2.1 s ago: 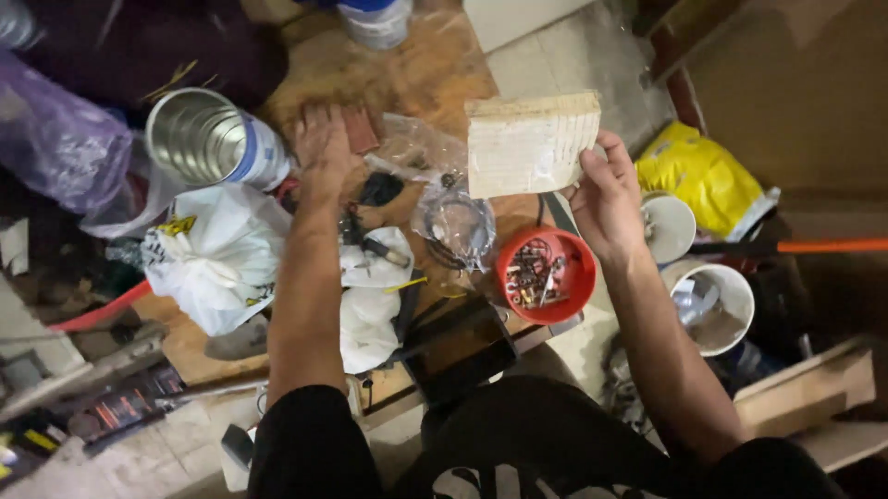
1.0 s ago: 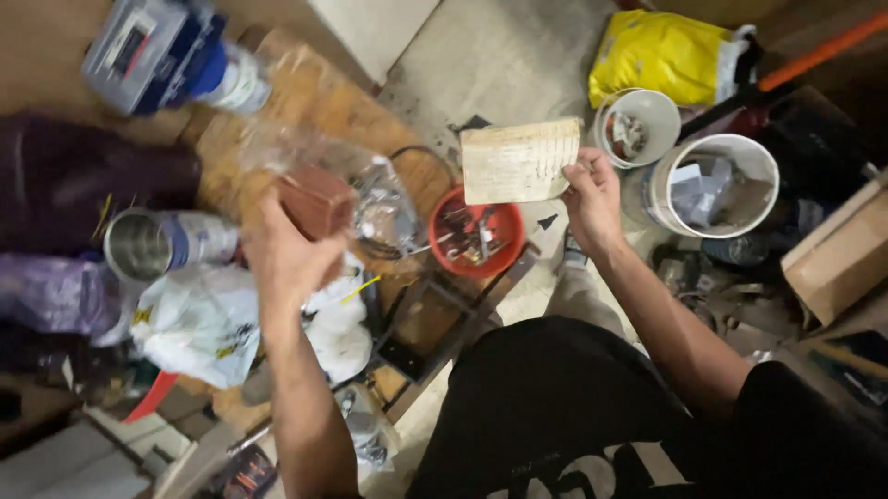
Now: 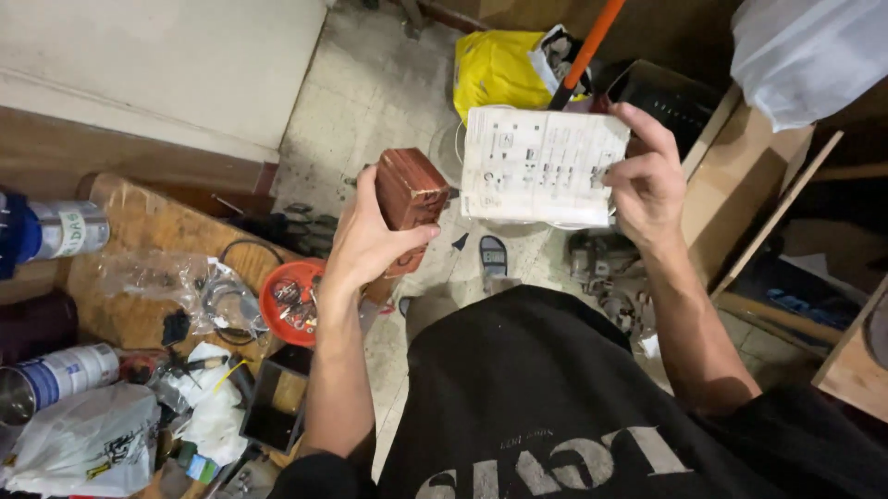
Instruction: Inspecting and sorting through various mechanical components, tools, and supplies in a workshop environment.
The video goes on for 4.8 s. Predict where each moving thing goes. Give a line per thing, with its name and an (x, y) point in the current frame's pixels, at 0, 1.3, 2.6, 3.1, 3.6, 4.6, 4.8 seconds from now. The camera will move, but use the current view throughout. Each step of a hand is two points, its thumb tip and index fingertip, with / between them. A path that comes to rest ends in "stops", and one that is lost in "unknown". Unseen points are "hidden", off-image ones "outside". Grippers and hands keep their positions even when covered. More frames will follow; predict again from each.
red-brown cardboard box lid: (411, 201) (520, 196) (425, 146) (408, 188) (416, 191) (353, 199) (313, 219)
small cardboard box with tape rolls: hidden hidden (540, 184) (559, 191) (552, 187) (409, 228) hidden
left hand: (442, 229)/(382, 165) (551, 218)/(505, 161) (418, 141)/(435, 90) (352, 197)/(424, 176) (361, 173)/(421, 139) (384, 202)/(325, 153) (329, 236)/(266, 196)
right hand: (613, 159)/(607, 178) (593, 182)/(604, 176) (572, 216)/(515, 155) (608, 192)/(507, 129) (601, 190)/(505, 133) (399, 220)/(391, 193) (340, 241)/(322, 221)

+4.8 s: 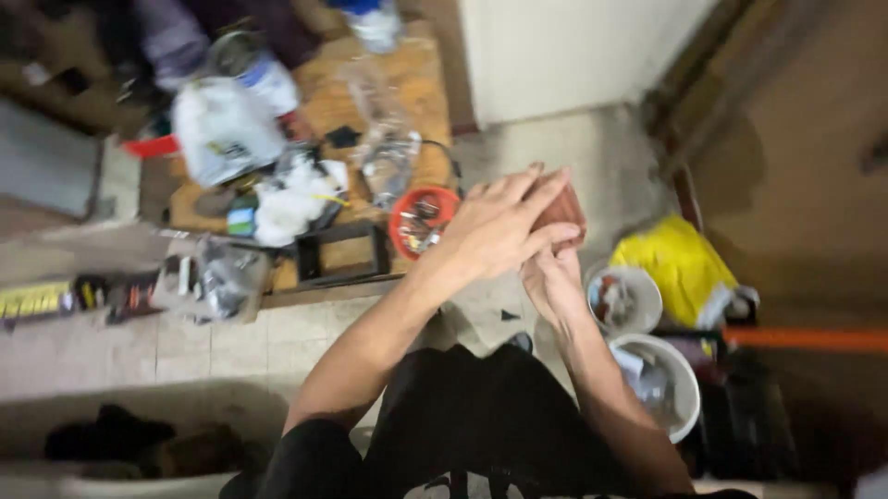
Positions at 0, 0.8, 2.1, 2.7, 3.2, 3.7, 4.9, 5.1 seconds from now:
red-brown cardboard box lid: (558, 211) (237, 126) hidden hidden hidden hidden hidden hidden
left hand: (572, 235)/(566, 170) (242, 170)/(221, 112) outside outside outside outside outside outside
right hand: (541, 238)/(543, 215) (273, 159)/(235, 100) unknown

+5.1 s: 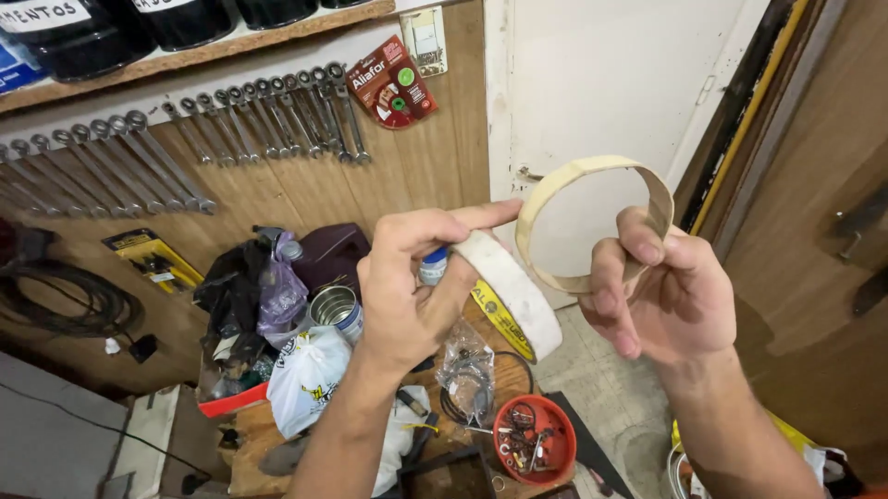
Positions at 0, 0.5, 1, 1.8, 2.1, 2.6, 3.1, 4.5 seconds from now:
white tape roll with yellow core: (505, 297) (472, 260) (273, 258) (222, 248) (427, 264) outside hidden hidden
thin beige masking tape roll: (595, 225) (532, 206) hidden hidden hidden hidden hidden hidden
left hand: (474, 248)/(456, 237) (428, 230)/(435, 200) (245, 235)/(236, 223) (188, 229)/(182, 213) (414, 250)/(407, 227) (646, 472)/(643, 448) outside (442, 423)/(439, 416)
right hand: (654, 243)/(658, 272) (593, 207)/(575, 222) unknown

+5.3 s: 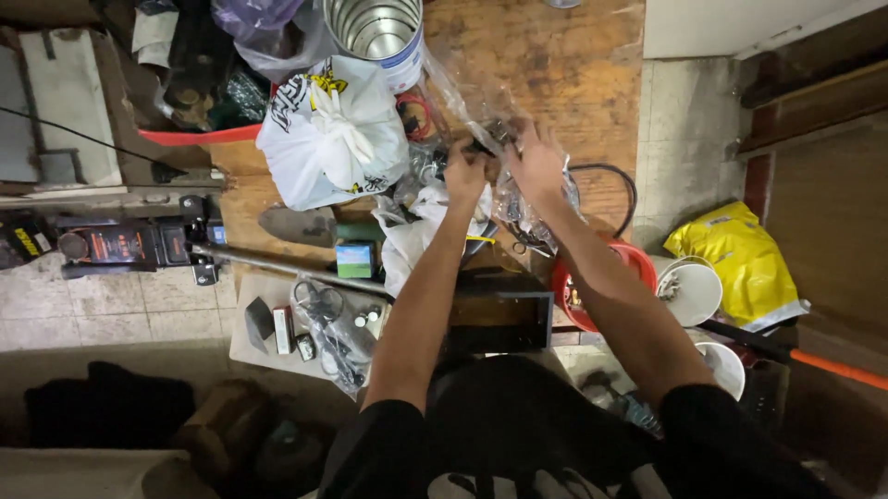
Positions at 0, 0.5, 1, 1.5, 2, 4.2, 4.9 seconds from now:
clear plastic bag with metal rings: (511, 169) (514, 166) (511, 150) stops
small metal clip: hidden (502, 126) (556, 156) (597, 184) (841, 307) hidden hidden
left hand: (485, 151)/(470, 140) (502, 137)/(489, 121) (558, 167)/(551, 153) (597, 191)/(590, 188) (845, 324)/(827, 301) outside outside
right hand: (506, 147)/(516, 133) (517, 123)/(516, 114) (560, 170)/(555, 168) (616, 195)/(602, 219) (839, 330)/(800, 341) unknown

